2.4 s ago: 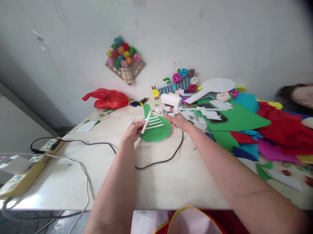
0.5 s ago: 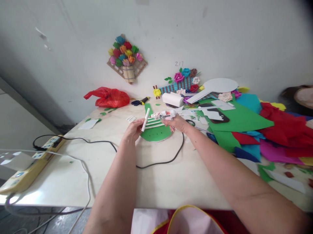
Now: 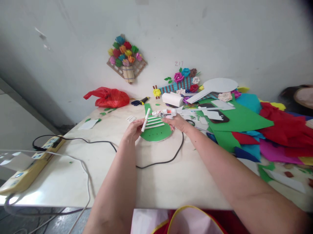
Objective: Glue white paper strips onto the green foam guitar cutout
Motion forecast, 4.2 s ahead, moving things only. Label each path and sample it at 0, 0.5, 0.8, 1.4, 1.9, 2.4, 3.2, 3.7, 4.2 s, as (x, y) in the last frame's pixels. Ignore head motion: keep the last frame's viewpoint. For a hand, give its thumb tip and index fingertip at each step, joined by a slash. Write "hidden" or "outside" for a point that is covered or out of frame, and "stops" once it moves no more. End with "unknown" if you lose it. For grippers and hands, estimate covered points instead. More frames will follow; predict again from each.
white hot glue gun: (168, 114) (166, 115) (164, 116) (164, 116) (165, 116) (162, 118) (165, 115) (163, 117) (161, 119)

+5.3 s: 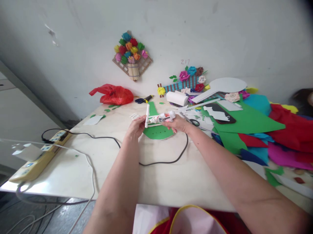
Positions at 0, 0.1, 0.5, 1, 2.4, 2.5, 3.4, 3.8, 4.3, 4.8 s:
white hot glue gun: (165, 118) (165, 118) (164, 119) (165, 118) (164, 119) (164, 119) (165, 118) (164, 119) (169, 115) (186, 102)
white paper strip: (147, 116) (147, 116) (147, 116) (147, 116) (148, 117) (148, 117) (148, 116) (148, 116) (145, 115) (156, 119)
left hand: (147, 117)/(147, 116) (147, 117)/(147, 116) (146, 117)/(147, 116) (147, 117)/(147, 116) (148, 117)/(148, 117) (148, 117)/(148, 117) (147, 117)/(147, 117) (147, 117)/(148, 118) (145, 116)/(146, 115) (155, 120)/(154, 120)
right hand: (160, 124)/(164, 124) (160, 125)/(164, 125) (160, 127)/(165, 127) (161, 125)/(165, 125) (160, 127)/(165, 128) (160, 127)/(165, 128) (161, 125)/(166, 127) (160, 127)/(166, 128) (166, 121)/(171, 125) (183, 103)/(181, 108)

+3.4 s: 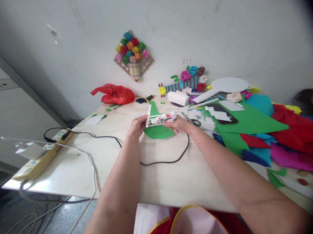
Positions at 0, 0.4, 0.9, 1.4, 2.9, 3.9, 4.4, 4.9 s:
white hot glue gun: (166, 118) (165, 119) (170, 115) (188, 102) (183, 111) stops
white paper strip: (149, 116) (149, 116) (146, 114) (157, 119) (162, 126) (162, 126) (162, 127) (159, 128)
left hand: (148, 116)/(148, 117) (149, 117)/(149, 117) (146, 115)/(147, 115) (156, 120)/(155, 120) (159, 125)/(159, 128) (158, 126)/(159, 129) (158, 127)/(159, 129) (152, 121)/(151, 121)
right hand: (162, 125)/(167, 126) (161, 127)/(167, 128) (167, 121)/(172, 125) (185, 102)/(182, 108) (176, 110)/(175, 112) stops

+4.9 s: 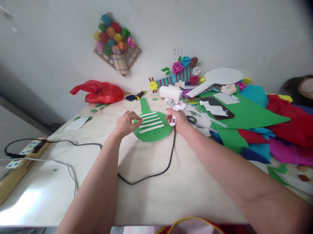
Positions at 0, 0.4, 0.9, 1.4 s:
left hand: (143, 122)/(142, 122) (138, 129)/(135, 129) (139, 133)/(137, 132) (138, 133)/(137, 133)
right hand: (168, 109)/(168, 111) (166, 110)/(167, 114) (165, 111)/(166, 116) (164, 113)/(166, 121)

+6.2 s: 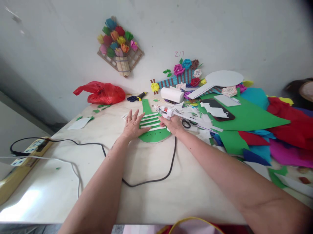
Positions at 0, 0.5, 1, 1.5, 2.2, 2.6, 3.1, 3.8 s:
white hot glue gun: (167, 112) (165, 112) (164, 113) (165, 113) (166, 112) (172, 108) stops
right hand: (159, 117)/(160, 120) (156, 118)/(157, 119) (156, 118)/(157, 120) (157, 118)/(158, 121) (158, 117)/(159, 119) (164, 112)/(165, 116) stops

